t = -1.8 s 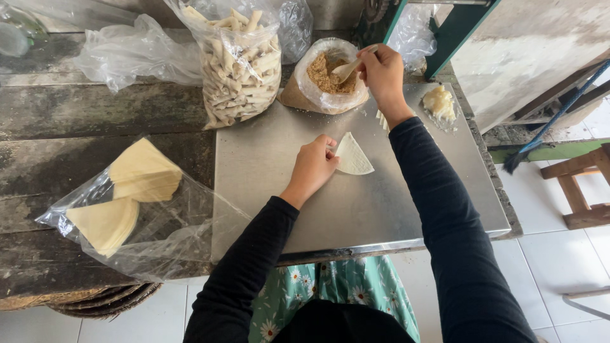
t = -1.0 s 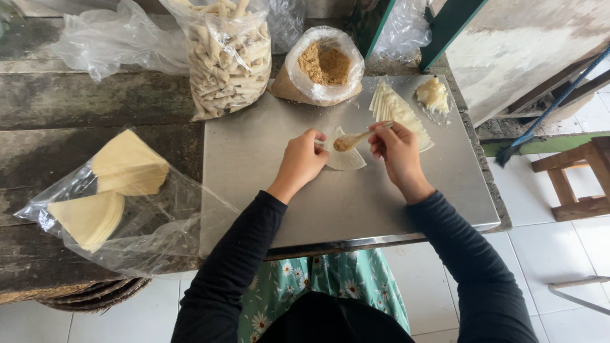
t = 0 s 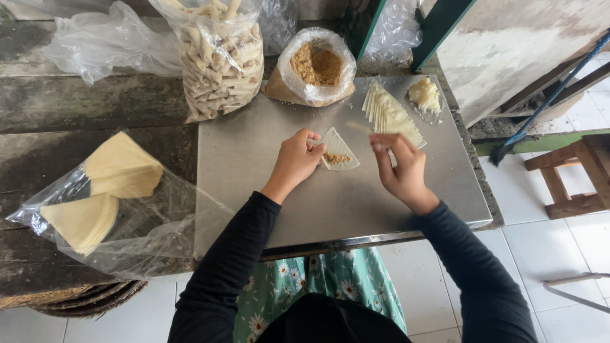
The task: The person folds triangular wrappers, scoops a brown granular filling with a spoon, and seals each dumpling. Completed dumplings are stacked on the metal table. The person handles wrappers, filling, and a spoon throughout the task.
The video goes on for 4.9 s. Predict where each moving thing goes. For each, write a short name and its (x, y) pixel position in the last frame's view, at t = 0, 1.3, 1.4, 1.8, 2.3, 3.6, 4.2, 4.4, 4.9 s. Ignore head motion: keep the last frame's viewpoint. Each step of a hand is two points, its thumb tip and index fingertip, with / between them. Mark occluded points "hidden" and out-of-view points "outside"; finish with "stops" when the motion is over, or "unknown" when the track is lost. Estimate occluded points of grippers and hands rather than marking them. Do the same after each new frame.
small pale plastic spoon: (365, 131) (320, 70) stops
triangular dumpling wrapper: (337, 153) (337, 149) (337, 149) (335, 147) (334, 145) stops
left hand: (322, 147)/(318, 139) (331, 154)/(329, 154) (331, 154)/(329, 153) (327, 160)/(328, 152) (329, 150)/(325, 148) (331, 148)/(326, 147) stops
right hand: (377, 141)/(373, 135) (350, 155)/(352, 148) (346, 157)/(345, 148) (337, 167)/(334, 155) (335, 155)/(335, 151) (338, 150)/(341, 147) (339, 145)/(341, 141) stops

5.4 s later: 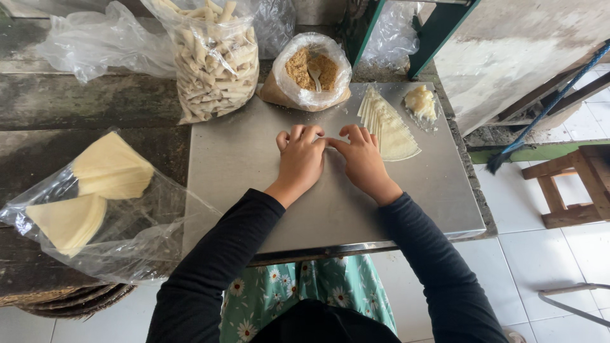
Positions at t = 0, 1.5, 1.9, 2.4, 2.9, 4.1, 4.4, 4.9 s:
small pale plastic spoon: (315, 76) (315, 76) (315, 76) (315, 76) (315, 76) hidden hidden (328, 61)
triangular dumpling wrapper: hidden hidden (395, 133) (394, 133) (409, 110) (322, 141) (316, 146) (312, 149)
right hand: (350, 154)/(327, 140) (403, 97)/(404, 90) (426, 97)/(425, 94) (400, 130)/(400, 125) (433, 96)/(428, 99) (305, 55)/(303, 50) (303, 40)/(305, 38) (351, 45)/(342, 50)

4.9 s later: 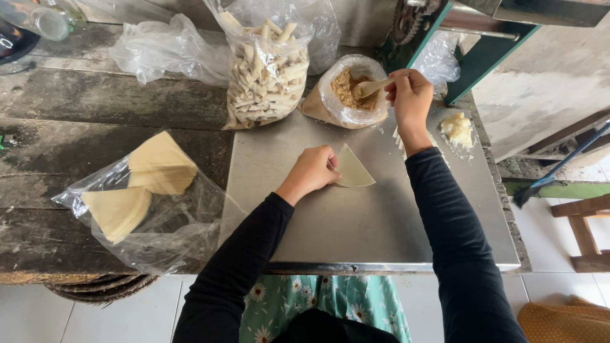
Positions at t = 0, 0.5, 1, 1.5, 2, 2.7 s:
small pale plastic spoon: (376, 86) (376, 136) (364, 170) (361, 184) (366, 179) (383, 133)
right hand: (400, 73)/(390, 76) (411, 124)/(400, 127) (381, 172)/(378, 168) (378, 206)/(372, 195) (384, 194)/(379, 185) (393, 143)/(390, 141)

